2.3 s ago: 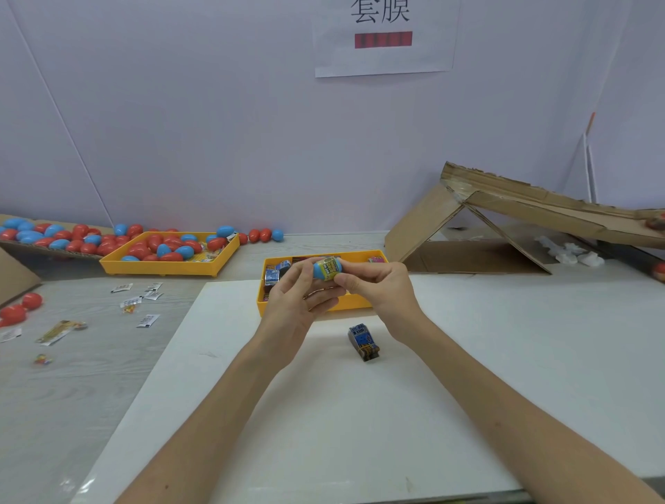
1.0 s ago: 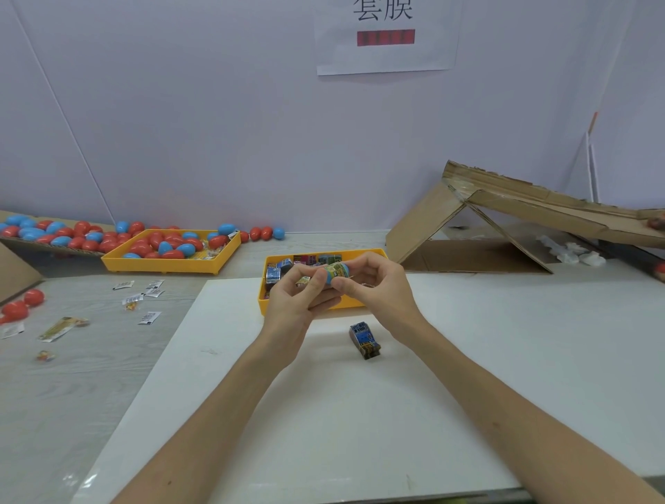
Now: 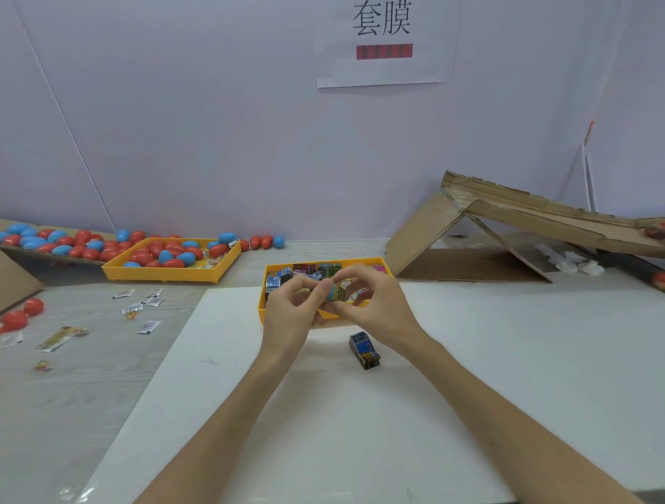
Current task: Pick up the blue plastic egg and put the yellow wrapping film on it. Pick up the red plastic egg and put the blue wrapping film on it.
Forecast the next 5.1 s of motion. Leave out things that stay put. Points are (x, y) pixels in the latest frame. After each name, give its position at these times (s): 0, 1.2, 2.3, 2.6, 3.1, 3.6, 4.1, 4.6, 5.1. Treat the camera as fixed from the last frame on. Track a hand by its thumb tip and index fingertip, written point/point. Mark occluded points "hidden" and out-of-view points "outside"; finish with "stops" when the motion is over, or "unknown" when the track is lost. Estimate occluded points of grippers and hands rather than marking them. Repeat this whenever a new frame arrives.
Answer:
blue plastic egg in yellow film: (335, 292) (448, 176) hidden hidden hidden hidden hidden hidden hidden
stack of printed wrapping films: (365, 350) (367, 348) (341, 297) (340, 294) (336, 295) (332, 293) (333, 295) (330, 292) (316, 289)
left hand: (328, 279)/(328, 291) (369, 350)/(378, 340) (329, 291)/(334, 285) (327, 288)/(335, 284) (327, 287)/(332, 282) (323, 287)/(327, 280) (325, 287)/(327, 279) (322, 285)/(324, 276) (307, 280)/(312, 271)
right hand: (324, 301)/(330, 283) (441, 186)/(422, 191) (357, 294)/(344, 290) (353, 290)/(345, 290) (351, 295)/(346, 290) (353, 291)/(350, 288) (352, 295)/(348, 291) (355, 291)/(351, 290) (375, 273)/(374, 272)

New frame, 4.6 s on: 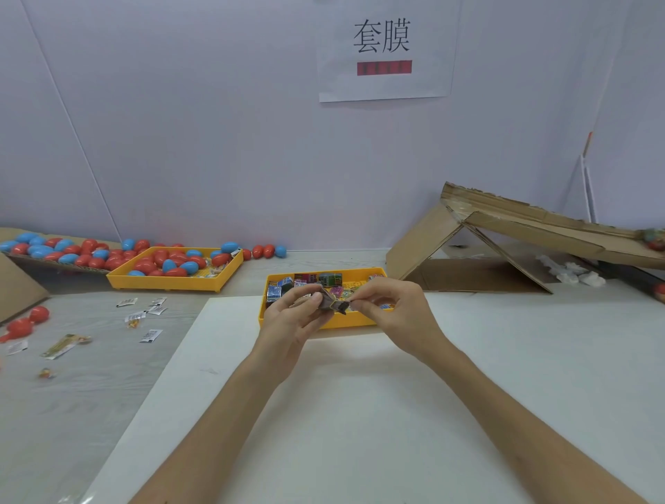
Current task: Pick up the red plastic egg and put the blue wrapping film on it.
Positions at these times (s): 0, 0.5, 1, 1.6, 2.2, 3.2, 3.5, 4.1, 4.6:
stack of printed wrapping films: (329, 302) (316, 299) (363, 353) stops
blue wrapping film: hidden (360, 286) (377, 281) (394, 286) (392, 286) (357, 305) (359, 308) (343, 303) (344, 304)
red plastic egg: hidden hidden hidden hidden hidden (311, 290) (320, 311) (305, 293) (306, 295)
left hand: (322, 295)/(324, 287) (307, 290)/(312, 281) (357, 352)/(361, 343) (270, 271)/(274, 268) (193, 268)/(182, 271) (352, 302)/(352, 292) (356, 310)/(354, 298) (341, 304)/(339, 305) (341, 302)/(340, 307)
right hand: (354, 301)/(350, 301) (374, 284)/(372, 283) (391, 275)/(386, 278) (402, 277)/(398, 283) (399, 277)/(392, 286) (354, 293)/(354, 310) (353, 293)/(355, 312) (340, 321)/(349, 299) (349, 300)/(347, 303)

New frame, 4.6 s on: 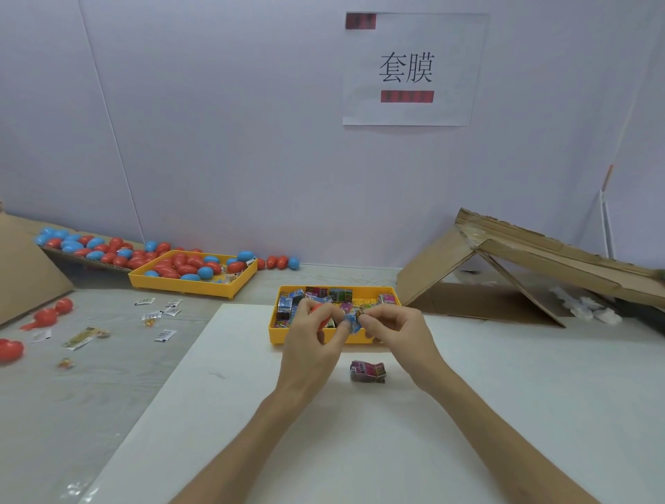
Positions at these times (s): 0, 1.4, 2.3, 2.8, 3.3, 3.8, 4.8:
blue wrapping film: (353, 320) (345, 323) (360, 326) (367, 323) (368, 322) (373, 315) (366, 325)
red plastic egg: (317, 309) (324, 325) (335, 318) (337, 313) (346, 320) (350, 313) (355, 327)
left hand: (350, 318)/(349, 322) (348, 324)/(346, 329) (368, 333)/(358, 341) (337, 310)/(346, 289) (349, 315)/(345, 310) (349, 316)/(349, 302) (356, 319)/(361, 315)
right hand: (359, 317)/(356, 319) (348, 334)/(348, 308) (369, 323)/(362, 318) (369, 317)/(365, 312) (370, 312)/(368, 309) (378, 306)/(377, 303) (372, 312)/(364, 302)

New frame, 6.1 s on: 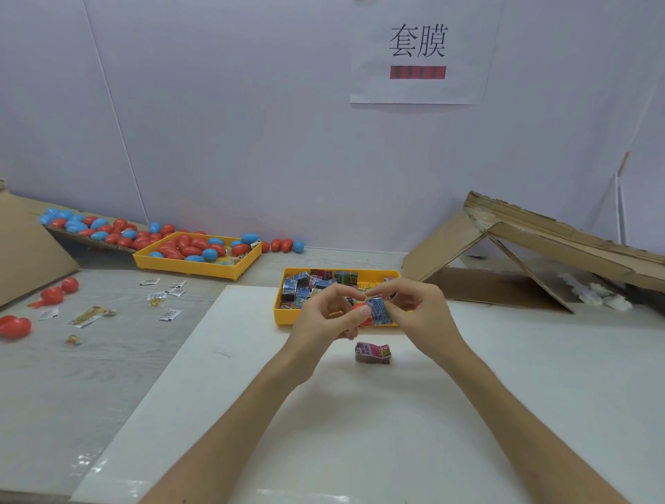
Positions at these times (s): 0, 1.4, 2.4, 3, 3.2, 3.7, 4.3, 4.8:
blue wrapping film: (378, 311) (367, 298) (363, 297) (367, 298) (366, 298) (362, 294) (357, 305) (352, 306)
red plastic egg: (363, 314) (350, 301) (356, 304) (361, 303) (363, 301) (362, 297) (356, 304) (352, 306)
left hand: (371, 307)/(368, 298) (361, 303)/(357, 289) (352, 299)/(353, 292) (354, 297)/(357, 290) (353, 297)/(357, 290) (352, 299)/(358, 288) (357, 295)/(361, 292) (347, 304)/(356, 293)
right hand: (384, 301)/(368, 293) (374, 288)/(368, 296) (365, 299)/(366, 290) (362, 307)/(359, 294) (362, 308)/(359, 293) (363, 303)/(359, 289) (358, 313)/(356, 293) (355, 314)/(356, 294)

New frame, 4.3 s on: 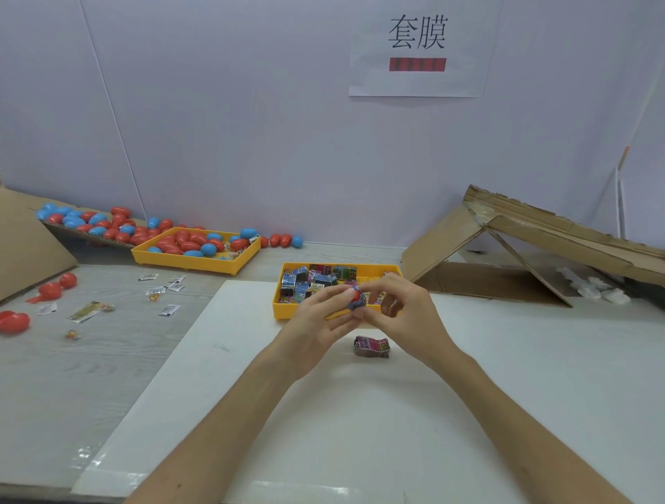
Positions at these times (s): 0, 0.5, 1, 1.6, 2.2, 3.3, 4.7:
blue wrapping film: (356, 299) (351, 300) (357, 299) (359, 298) (369, 303) (378, 312) (362, 291)
red plastic egg: (355, 298) (351, 300) (354, 299) (357, 299) (367, 304) (374, 313) (357, 292)
left hand: (355, 289)/(360, 286) (346, 297)/(355, 287) (355, 295)/(359, 282) (356, 299)/(362, 280) (365, 304)/(369, 285) (375, 312)/(374, 295) (351, 285)/(362, 280)
right hand: (357, 307)/(355, 287) (354, 308)/(355, 288) (360, 296)/(357, 287) (364, 299)/(361, 290) (369, 291)/(368, 298) (370, 293)/(371, 304) (369, 294)/(356, 282)

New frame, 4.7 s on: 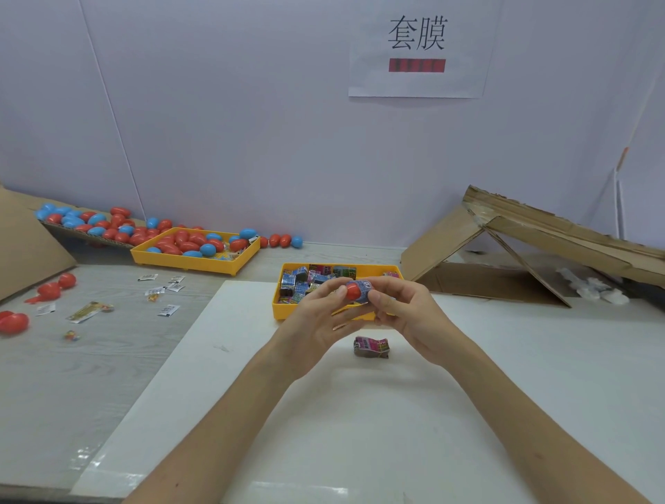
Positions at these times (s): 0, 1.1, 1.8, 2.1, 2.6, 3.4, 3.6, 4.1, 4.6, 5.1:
blue wrapping film: (362, 291) (369, 300) (364, 306) (362, 294) (347, 290) (354, 287) (355, 287) (356, 289) (374, 273) (532, 218)
red plastic egg: (356, 292) (369, 303) (363, 303) (362, 294) (347, 291) (353, 289) (354, 288) (354, 290) (375, 274) (532, 218)
left hand: (351, 285)/(361, 280) (372, 306)/(368, 284) (373, 312)/(369, 284) (370, 302)/(361, 276) (360, 295)/(347, 277) (358, 293)/(351, 274) (360, 293)/(350, 272) (360, 300)/(355, 274) (377, 335)/(385, 334) (363, 346)/(376, 332)
right hand: (368, 294)/(356, 283) (375, 291)/(379, 301) (369, 295)/(365, 294) (375, 289)/(363, 283) (352, 306)/(351, 281) (366, 291)/(358, 278) (368, 291)/(359, 278) (363, 289)/(356, 279) (380, 274)/(380, 268) (443, 233)/(431, 229)

